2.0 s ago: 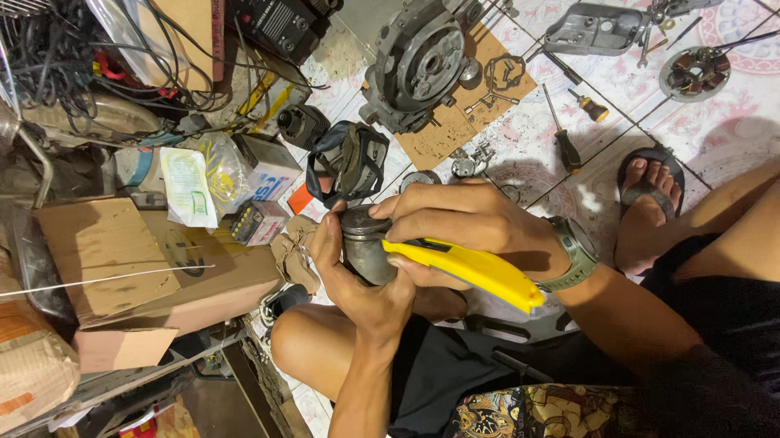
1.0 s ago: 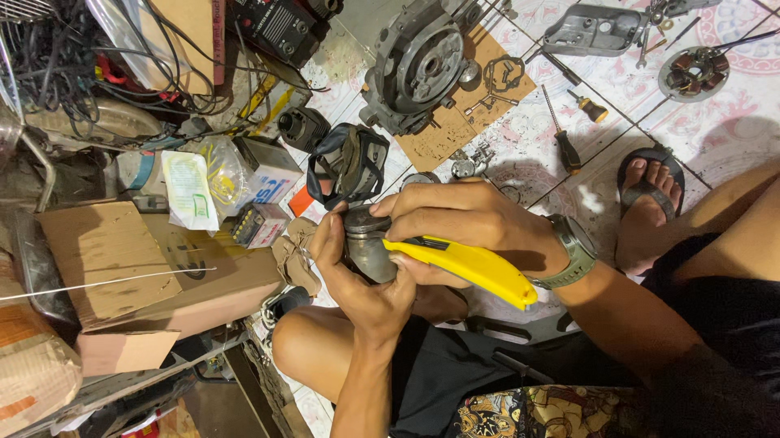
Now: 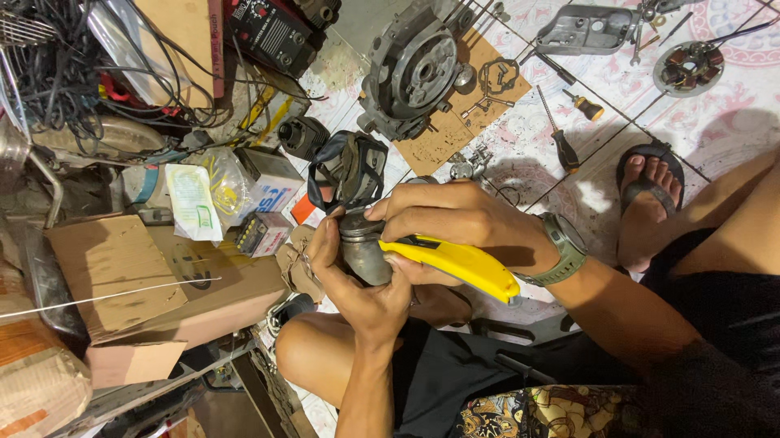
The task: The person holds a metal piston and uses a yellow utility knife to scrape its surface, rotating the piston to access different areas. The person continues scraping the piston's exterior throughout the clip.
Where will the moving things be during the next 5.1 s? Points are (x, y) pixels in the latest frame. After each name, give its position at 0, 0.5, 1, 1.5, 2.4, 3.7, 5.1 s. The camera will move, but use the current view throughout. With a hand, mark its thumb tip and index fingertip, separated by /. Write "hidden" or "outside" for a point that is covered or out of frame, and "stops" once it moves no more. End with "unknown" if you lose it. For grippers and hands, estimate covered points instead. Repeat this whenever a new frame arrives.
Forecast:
left hand: (396, 252)/(336, 230) (393, 253)/(334, 236) (398, 248)/(339, 234) (399, 246)/(340, 237) (400, 246)/(329, 250) (399, 245)/(330, 240) (396, 258)/(337, 216)

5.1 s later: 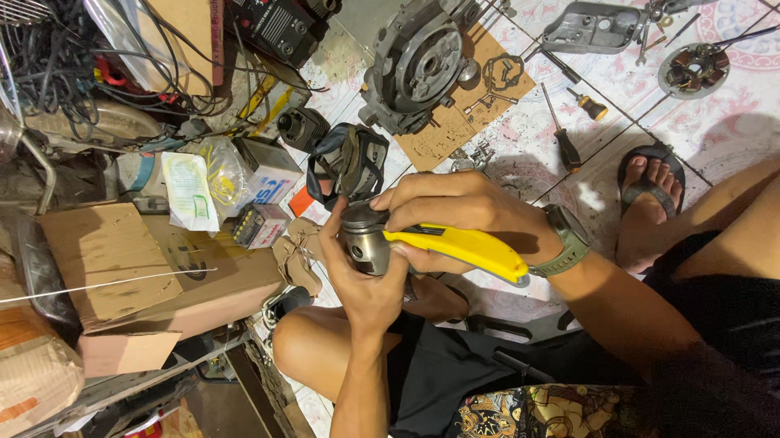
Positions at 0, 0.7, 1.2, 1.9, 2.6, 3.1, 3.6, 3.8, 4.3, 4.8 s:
yellow utility knife: (461, 247) (464, 247) (462, 255) (456, 257) (468, 254) (466, 254) (464, 258) (459, 261) (454, 264) (463, 254)
left hand: (400, 253)/(341, 208) (400, 253)/(337, 216) (399, 253)/(333, 221) stops

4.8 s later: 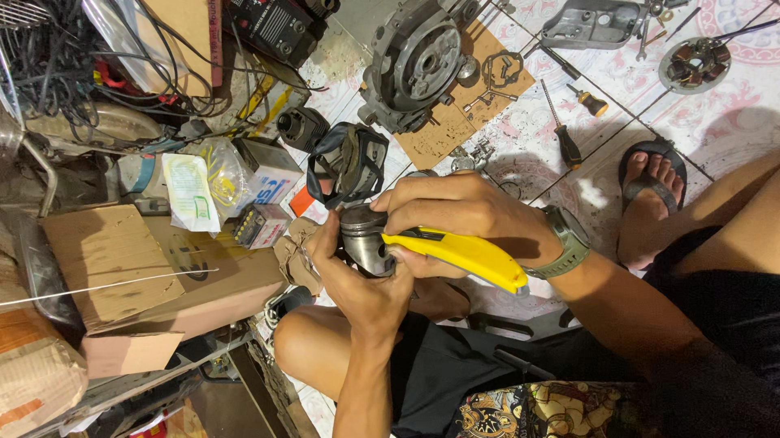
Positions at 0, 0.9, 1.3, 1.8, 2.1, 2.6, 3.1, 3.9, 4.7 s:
yellow utility knife: (459, 252) (461, 257) (458, 260) (457, 261) (455, 265) (455, 268) (454, 264) (445, 283) (454, 269)

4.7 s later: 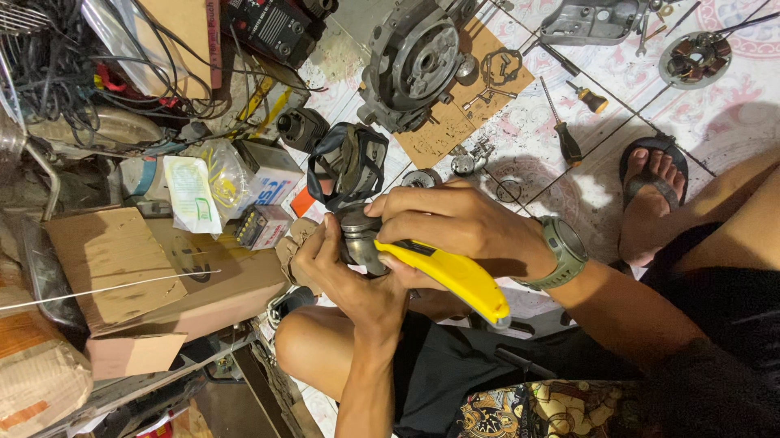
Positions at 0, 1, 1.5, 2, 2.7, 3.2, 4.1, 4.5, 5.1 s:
yellow utility knife: (450, 270) (441, 270) (443, 262) (441, 268) (446, 258) (450, 257) (458, 230) (460, 236) (457, 240)
left hand: (384, 253)/(326, 225) (393, 241)/(330, 221) (391, 246)/(327, 227) (395, 243)/(331, 226) (394, 243)/(332, 224) (394, 242)/(331, 223) (388, 238)/(326, 207) (392, 241)/(323, 212) (401, 238)/(327, 208)

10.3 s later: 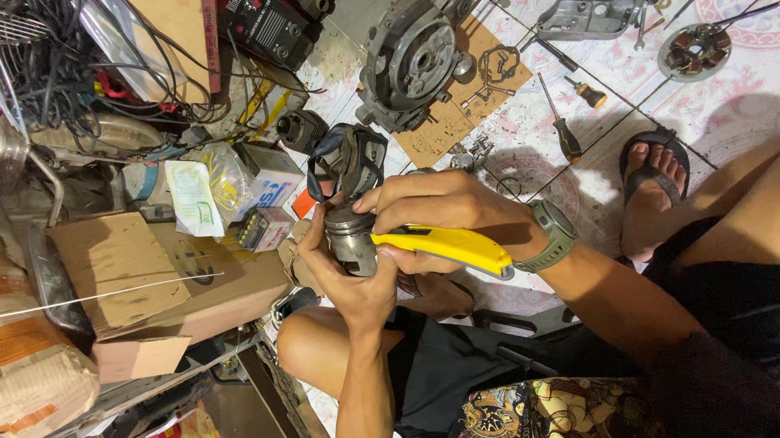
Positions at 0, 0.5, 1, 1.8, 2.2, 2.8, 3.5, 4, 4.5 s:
yellow utility knife: (446, 243) (445, 249) (446, 250) (467, 224) (459, 224) (452, 238) (448, 245) stops
left hand: (393, 245)/(322, 213) (393, 247)/(323, 215) (391, 246)/(323, 214) (380, 241)/(324, 203) (375, 243)/(327, 202) (383, 240)/(331, 202) (389, 244)/(327, 208) stops
right hand: (386, 259)/(382, 247) (382, 260)/(378, 248) (380, 261)/(378, 248) (394, 241)/(395, 231) (388, 242)/(388, 233) (383, 250)/(382, 242) (381, 253)/(374, 245) stops

